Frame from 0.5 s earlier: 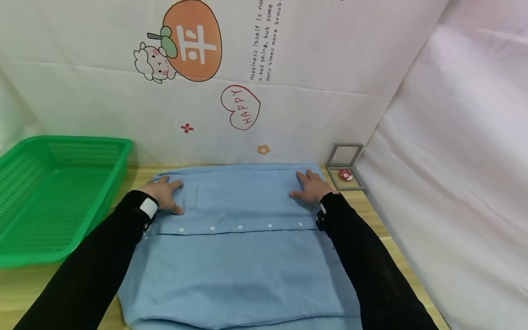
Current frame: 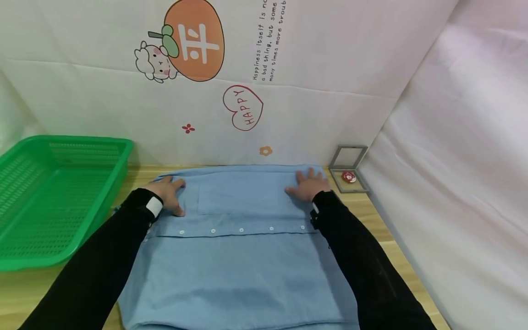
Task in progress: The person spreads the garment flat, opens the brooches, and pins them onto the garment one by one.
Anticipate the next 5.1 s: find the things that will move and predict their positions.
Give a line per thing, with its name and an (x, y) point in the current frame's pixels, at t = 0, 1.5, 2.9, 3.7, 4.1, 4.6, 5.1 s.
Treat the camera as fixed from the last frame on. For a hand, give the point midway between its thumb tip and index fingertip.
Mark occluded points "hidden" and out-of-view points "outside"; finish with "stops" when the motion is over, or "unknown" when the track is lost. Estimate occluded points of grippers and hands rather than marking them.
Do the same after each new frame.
left hand: (190, 198) (200, 184) (199, 200) (194, 221) (182, 242) (154, 268) (166, 313)
right hand: (290, 180) (278, 174) (297, 191) (296, 226) (318, 232) unknown

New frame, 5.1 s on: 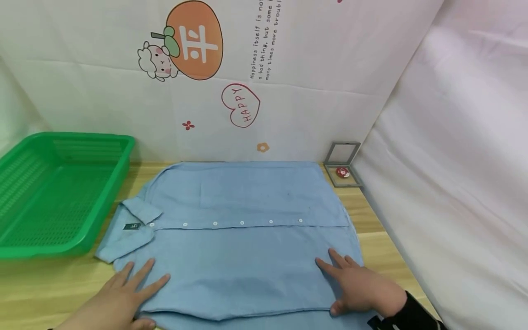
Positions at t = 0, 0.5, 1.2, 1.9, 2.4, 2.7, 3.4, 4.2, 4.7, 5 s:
left hand: (169, 299) (173, 305) (145, 306) (144, 315) outside outside (173, 289) (174, 202) (168, 172) (165, 172)
right hand: (327, 286) (321, 300) (339, 300) (363, 306) (369, 328) (368, 319) (358, 307) stops

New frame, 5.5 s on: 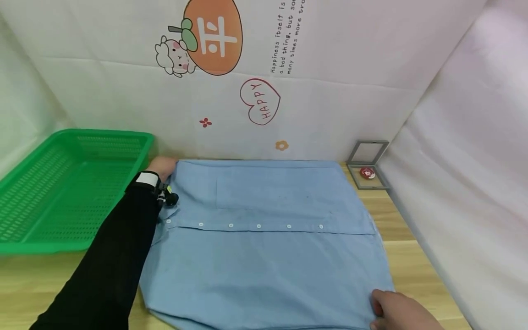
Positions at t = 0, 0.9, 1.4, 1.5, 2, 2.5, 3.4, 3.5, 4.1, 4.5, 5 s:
round red and white brooch: (367, 173) (367, 173) (367, 173) (367, 173) (367, 173) (367, 173) (366, 172) (368, 171) (352, 169) (305, 180) (261, 226)
left hand: (180, 162) (201, 174) (208, 195) (201, 211) (180, 231) (184, 253) (183, 253) (183, 253) (180, 249) (213, 234) (250, 225)
right hand: (378, 321) (382, 322) (382, 323) (383, 323) (385, 232) (379, 184) (375, 172) (377, 170) (364, 163) (317, 171) (270, 217)

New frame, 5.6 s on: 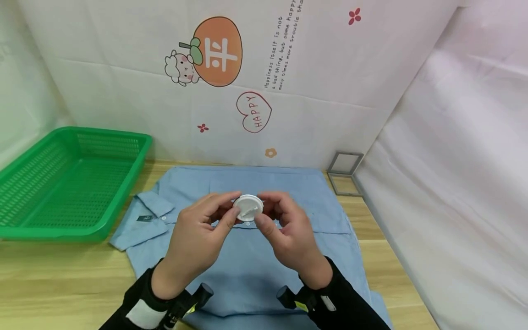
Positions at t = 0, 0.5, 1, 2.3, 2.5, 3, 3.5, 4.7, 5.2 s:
round red and white brooch: (248, 207) (257, 212) (261, 213) (264, 207) (263, 208) (252, 210) (263, 212) (265, 219) (260, 219)
left hand: (247, 204) (255, 212) (261, 216) (264, 215) (262, 215) (251, 216) (256, 212) (260, 226) (255, 219)
right hand: (261, 209) (264, 219) (268, 219) (270, 219) (271, 219) (273, 221) (279, 208) (272, 216) (269, 211)

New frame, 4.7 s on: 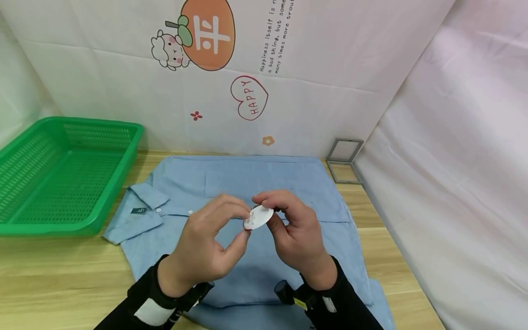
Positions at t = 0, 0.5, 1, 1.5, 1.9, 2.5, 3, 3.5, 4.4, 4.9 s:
round red and white brooch: (258, 217) (253, 217) (254, 214) (258, 224) (241, 207) (214, 225) (207, 232) stops
left hand: (254, 223) (249, 215) (252, 218) (254, 230) (219, 220) (190, 249) (189, 250) (194, 248) (200, 245) (198, 241)
right hand: (267, 212) (264, 207) (260, 213) (265, 216) (249, 203) (219, 216) (210, 225) (212, 225) stops

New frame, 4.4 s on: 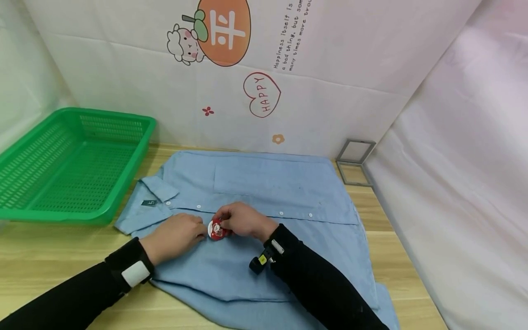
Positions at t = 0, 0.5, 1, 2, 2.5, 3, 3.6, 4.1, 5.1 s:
left hand: (209, 241) (207, 237) (209, 239) (210, 238) (212, 231) stops

